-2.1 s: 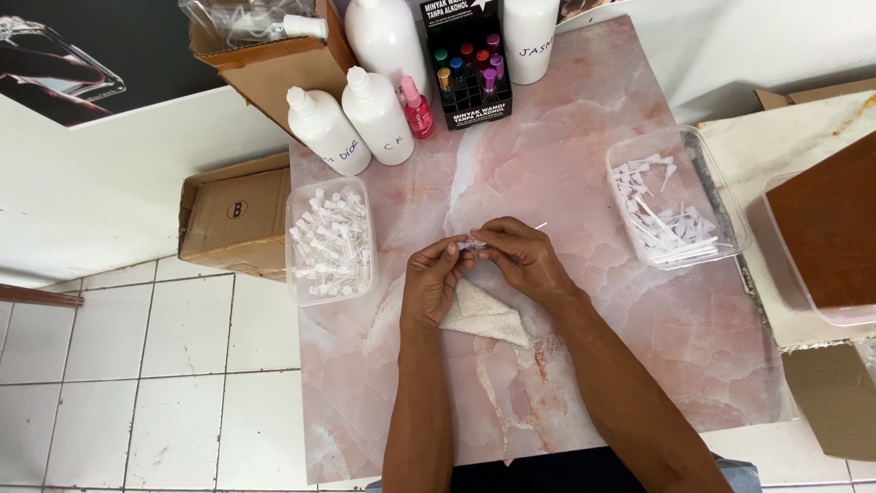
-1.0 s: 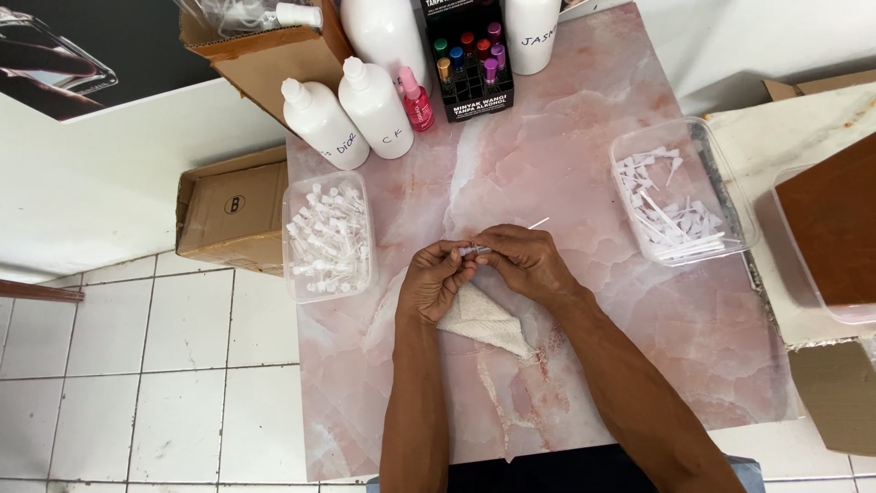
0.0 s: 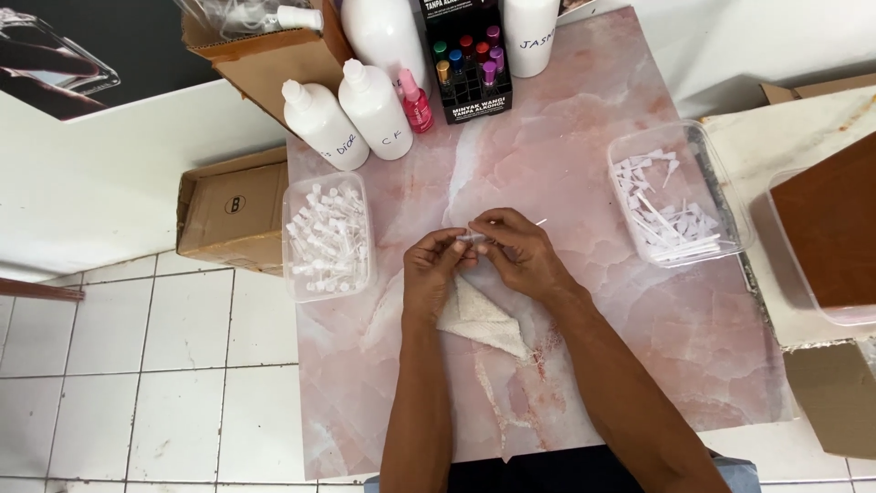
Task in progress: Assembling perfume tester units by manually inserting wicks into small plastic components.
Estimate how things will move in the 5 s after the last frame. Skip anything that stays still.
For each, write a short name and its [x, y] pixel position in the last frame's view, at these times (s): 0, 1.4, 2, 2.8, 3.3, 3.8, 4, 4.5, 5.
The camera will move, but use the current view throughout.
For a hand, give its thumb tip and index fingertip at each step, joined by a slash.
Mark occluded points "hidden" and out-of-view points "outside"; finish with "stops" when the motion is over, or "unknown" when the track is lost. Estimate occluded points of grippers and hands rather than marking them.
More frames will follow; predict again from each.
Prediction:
small clear vial with white cap: [471, 238] [470, 237] [465, 235] [465, 237] [447, 233] [354, 213] [315, 206] hidden hidden
left hand: [463, 242]/[465, 231] [471, 240]/[462, 232] [483, 247]/[463, 229] [462, 242]/[462, 232] [435, 243]/[446, 233] [262, 237]/[269, 221] [259, 227]/[270, 210] [272, 224]/[281, 206] [266, 228]/[274, 210]
right hand: [477, 244]/[469, 223] [474, 245]/[469, 228] [470, 244]/[469, 229] [473, 245]/[460, 225] [449, 244]/[443, 221] [340, 217]/[330, 196] [314, 212]/[300, 199] [312, 199]/[292, 195] [342, 194]/[313, 181]

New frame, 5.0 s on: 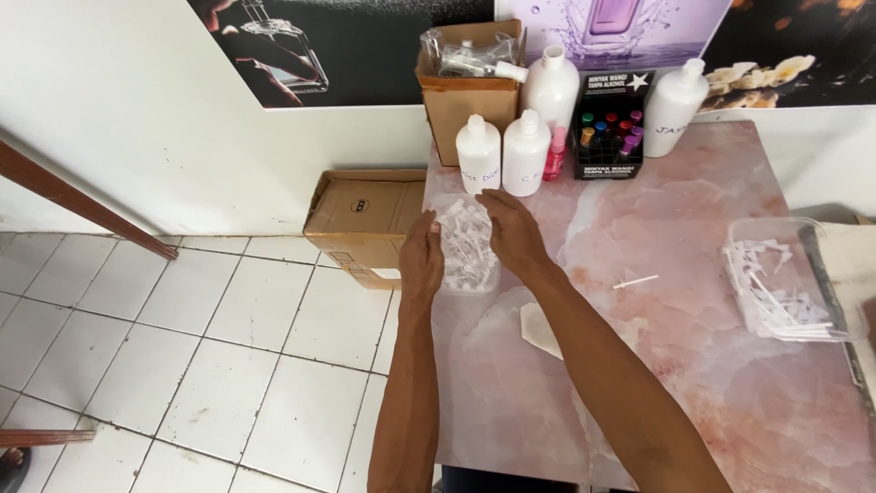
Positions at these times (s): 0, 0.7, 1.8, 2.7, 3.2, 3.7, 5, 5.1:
small clear vial: hidden hidden hidden hidden hidden outside [585, 262] [583, 262]
left hand: [434, 223]/[435, 213] [591, 302]/[604, 299] outside outside outside outside [600, 268]/[590, 252] [598, 267]/[589, 251]
right hand: [495, 213]/[475, 196] [637, 317]/[628, 310] outside outside outside outside [629, 296]/[630, 301] [579, 350]/[587, 328]

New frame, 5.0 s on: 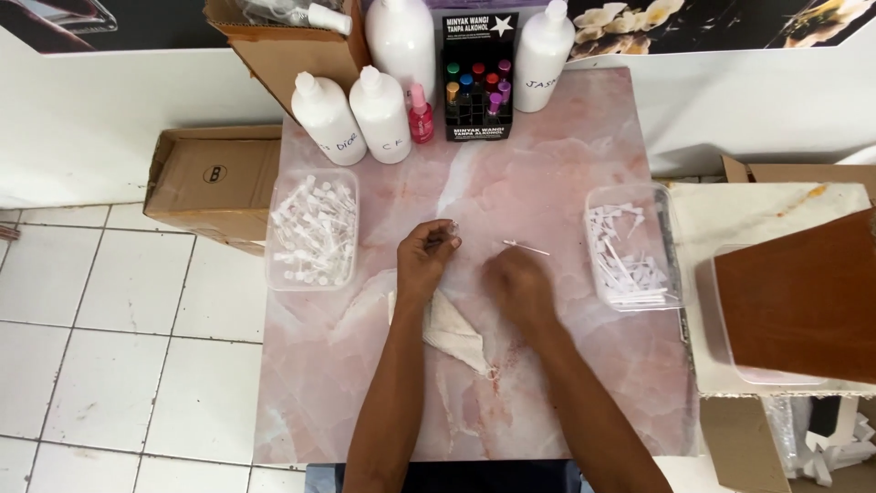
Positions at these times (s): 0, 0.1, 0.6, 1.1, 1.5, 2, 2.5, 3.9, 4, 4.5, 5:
small clear vial: [445, 234] [442, 235] [420, 239] hidden hidden hidden hidden [438, 239] [439, 240] [440, 247] [445, 256]
cream wiping cloth: [453, 333] [453, 333] [472, 276] [449, 265] [457, 264] [446, 254] [461, 260] [457, 248] [458, 250] [462, 254] [469, 247]
left hand: [459, 240]/[450, 223] [457, 240]/[448, 222] [436, 239]/[425, 225] [457, 256]/[450, 248] [473, 258]/[463, 249] [462, 245]/[455, 232] [467, 254]/[463, 238] [449, 242]/[437, 224] [452, 246]/[427, 218] [456, 248]/[450, 229] [462, 257]/[459, 244]
right hand: [487, 268]/[487, 274] [436, 329]/[449, 303] [497, 250]/[488, 260] [455, 247]/[457, 237] [469, 236]/[468, 237] [462, 243]/[461, 227] [471, 238]/[466, 240] [461, 242]/[458, 232] [464, 241]/[458, 238] [459, 239]/[457, 234] [472, 232]/[474, 231]

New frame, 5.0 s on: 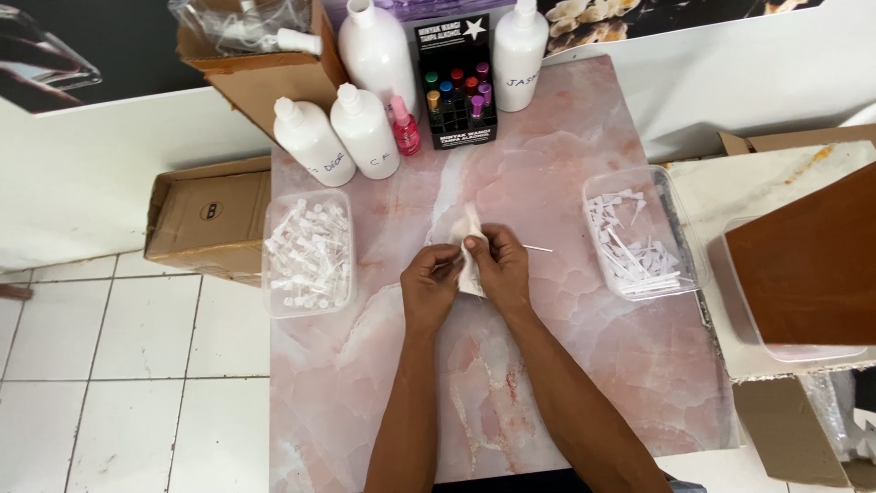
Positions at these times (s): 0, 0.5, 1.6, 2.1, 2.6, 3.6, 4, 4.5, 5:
cream wiping cloth: [469, 252] [459, 261] [461, 277] [460, 279] [469, 276] [458, 281] [455, 292] stops
left hand: [463, 263]/[458, 250] [445, 253]/[445, 237] [456, 274]/[457, 260] [450, 272]/[448, 259] [457, 281]/[462, 265] [440, 265]/[442, 254] [438, 266]/[441, 258] [443, 273]/[451, 269] [442, 273]/[446, 265]
right hand: [471, 236]/[473, 235] [467, 240]/[466, 237] [463, 261]/[462, 253] [457, 266]/[462, 260] [479, 252]/[470, 254] [468, 266]/[465, 248] [463, 280]/[460, 249] [463, 270]/[448, 266] [460, 278]/[458, 265]

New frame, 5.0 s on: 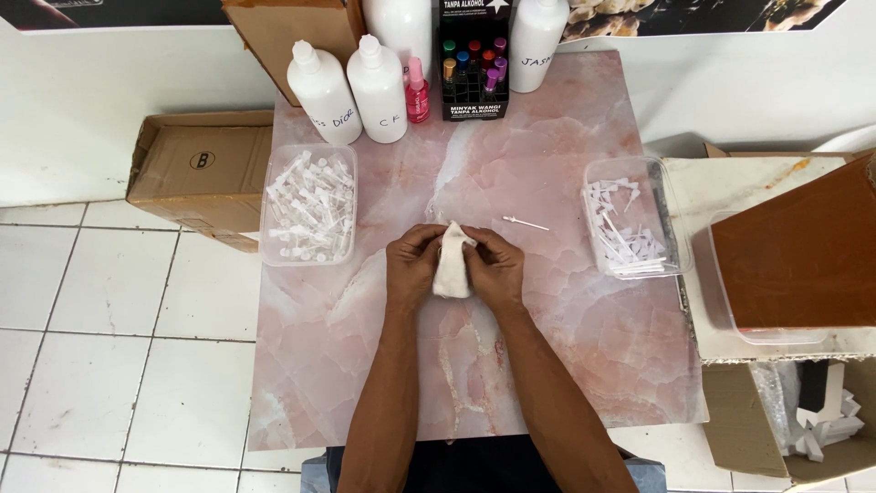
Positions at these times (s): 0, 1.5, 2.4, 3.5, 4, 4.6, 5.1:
cream wiping cloth: [453, 260] [445, 250] [443, 264] [463, 255] [441, 252] [462, 223] [461, 232]
left hand: [445, 235]/[450, 227] [436, 230]/[447, 227] [438, 239]/[447, 233] [468, 256]/[466, 243] [442, 263]/[438, 250] [440, 226]/[430, 212] [441, 229]/[446, 217]
right hand: [461, 243]/[461, 229] [452, 242]/[454, 228] [452, 254]/[455, 244] [479, 237]/[467, 236] [451, 246]/[453, 227] [460, 243]/[457, 238] [527, 234]/[521, 226]

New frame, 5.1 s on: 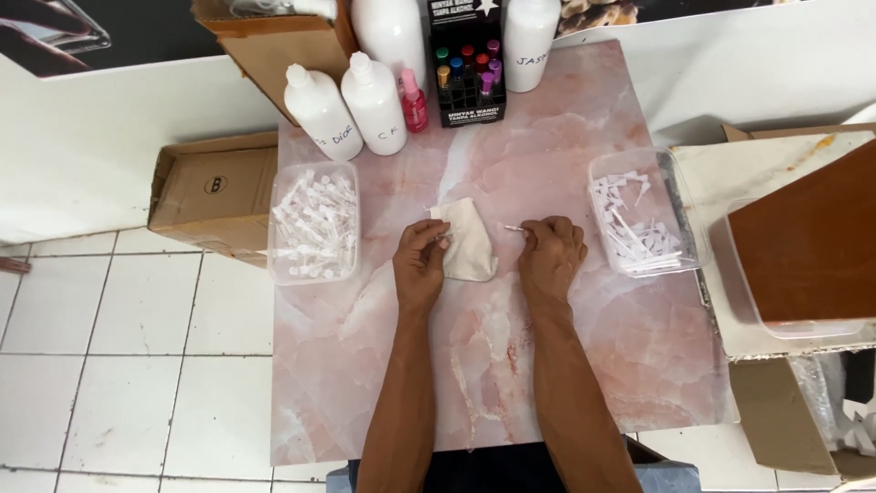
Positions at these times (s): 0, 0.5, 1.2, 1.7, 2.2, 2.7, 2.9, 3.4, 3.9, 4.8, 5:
white plastic wick stick: [519, 229] [467, 233] [467, 238] [460, 238] [469, 236] [458, 235] [462, 235] [457, 242] [463, 236] [458, 241] [456, 240]
left hand: [444, 238]/[447, 225] [445, 236]/[445, 215] [454, 240]/[456, 222] [459, 243]/[443, 221] [458, 240]/[443, 222] [451, 238]/[428, 212] [453, 239]/[431, 212] [452, 240]/[435, 213] [460, 243]/[448, 221] [458, 248]/[440, 228] [456, 249]/[439, 228]
right hand: [533, 236]/[526, 228] [490, 234]/[483, 238] [477, 241]/[474, 241] [477, 244]/[475, 233] [492, 228]/[494, 225] [474, 239]/[471, 238] [485, 235]/[474, 246] [466, 246]/[462, 246] [481, 238]/[474, 237] [480, 237]/[466, 251] [471, 245]/[464, 244]

